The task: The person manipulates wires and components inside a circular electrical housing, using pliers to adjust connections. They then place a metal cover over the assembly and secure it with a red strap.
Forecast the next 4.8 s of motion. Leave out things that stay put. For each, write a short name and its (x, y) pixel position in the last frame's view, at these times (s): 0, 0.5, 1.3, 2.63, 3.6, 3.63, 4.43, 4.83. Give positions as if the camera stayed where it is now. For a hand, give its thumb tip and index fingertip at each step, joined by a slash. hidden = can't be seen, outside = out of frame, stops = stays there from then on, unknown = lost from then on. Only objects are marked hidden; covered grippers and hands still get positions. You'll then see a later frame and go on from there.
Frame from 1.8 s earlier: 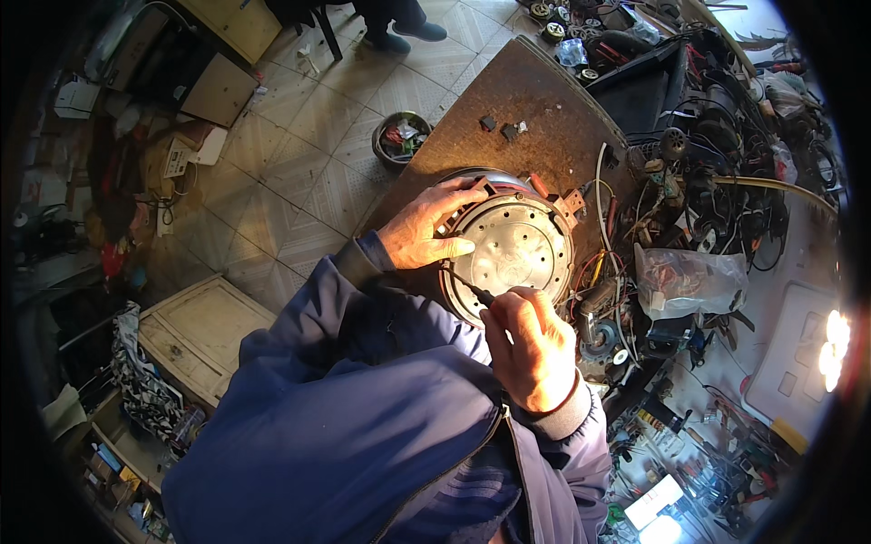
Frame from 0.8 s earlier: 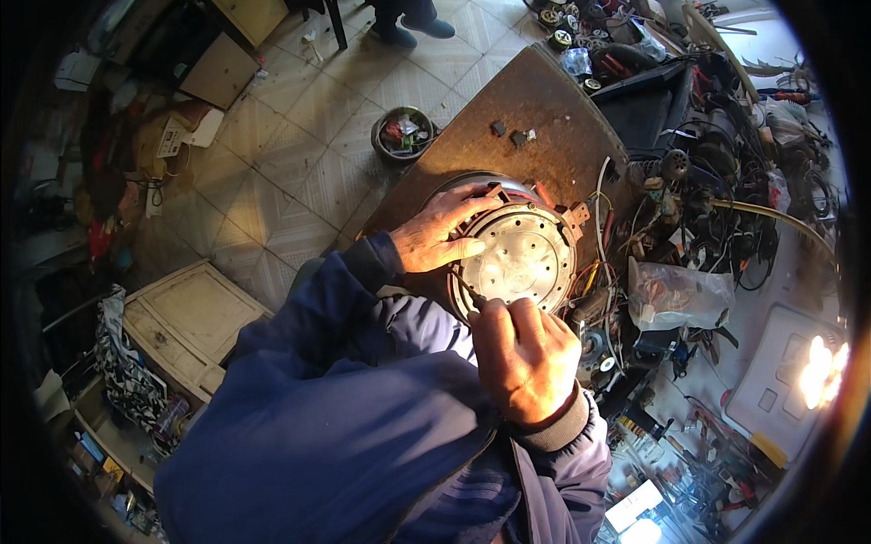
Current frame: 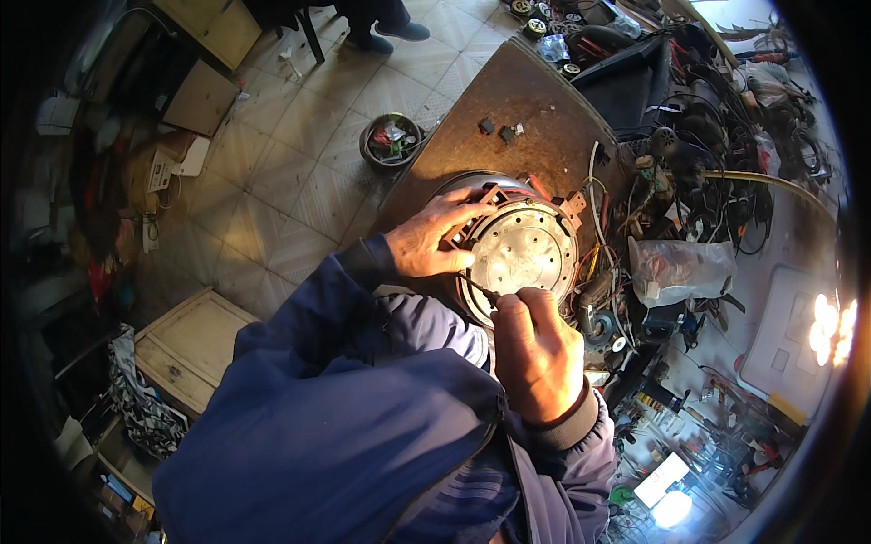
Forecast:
left hand: (470, 264)/(493, 209) (461, 282)/(487, 217) (441, 274)/(468, 224) (449, 278)/(483, 224) (474, 263)/(499, 205) (474, 264)/(498, 204) (472, 264)/(496, 205) (473, 263)/(490, 187)
right hand: (507, 330)/(505, 310) (493, 341)/(498, 313) (470, 315)/(484, 284) (486, 335)/(495, 327) (486, 324)/(495, 318) (484, 324)/(494, 317) (484, 330)/(496, 308) (478, 332)/(492, 310)

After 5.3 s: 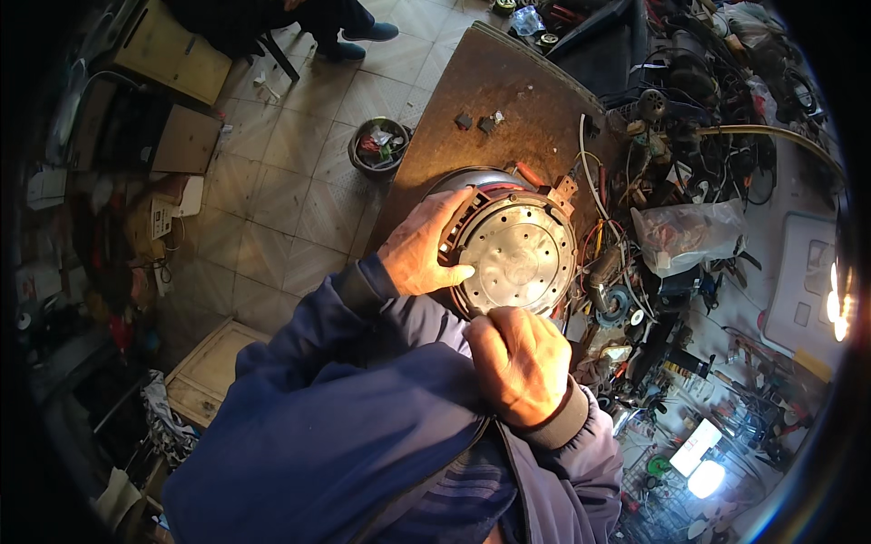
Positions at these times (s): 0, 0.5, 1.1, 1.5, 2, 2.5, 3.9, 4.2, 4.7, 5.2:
steel electric cooking pot with red base: (508, 250) (508, 249) (508, 248) (508, 252) (496, 249) (482, 248) (495, 232) (523, 204) (512, 193) (510, 203)
right hand: (474, 335)/(483, 326) (474, 344)/(483, 326) (479, 344)/(490, 325) (471, 337)/(486, 330) (449, 346)/(457, 332) (601, 365)/(602, 357) (577, 255)/(571, 236) (585, 269)/(605, 233) (581, 226)/(602, 198) (578, 216)/(589, 193)

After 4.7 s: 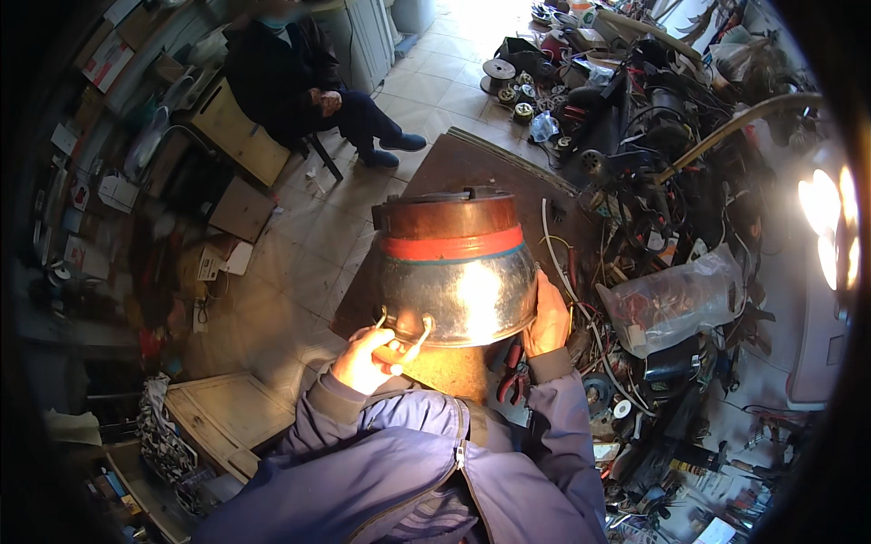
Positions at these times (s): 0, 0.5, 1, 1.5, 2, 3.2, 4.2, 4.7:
steel electric cooking pot with red base: (453, 269) (447, 277) (425, 237) (417, 244) (420, 250) (420, 240) stops
dark-handled screwdriver: hidden hidden hidden (546, 218) (506, 348) (496, 341) (506, 330) (511, 300)
red-handled pliers: (514, 381) (514, 381) (514, 381) (514, 381) (514, 381) (514, 381) (537, 347) (563, 310)
red-handled screwdriver: (514, 354) (514, 354) (514, 354) (514, 354) (514, 354) (514, 354) (522, 341) (524, 336)
left hand: (384, 333)/(390, 346) (387, 358)/(379, 356) (365, 299)/(361, 289) (372, 156)/(371, 163) (361, 205)/(364, 189) (405, 367)/(405, 361) (518, 347)/(492, 332) (520, 317)/(509, 316)
right hand: (521, 299)/(542, 269) (526, 293)/(537, 269) (526, 260)/(523, 239) (507, 237)/(513, 239) (492, 268)/(496, 283) (501, 414)/(505, 419) (517, 366)/(537, 358) (550, 338)/(562, 337)

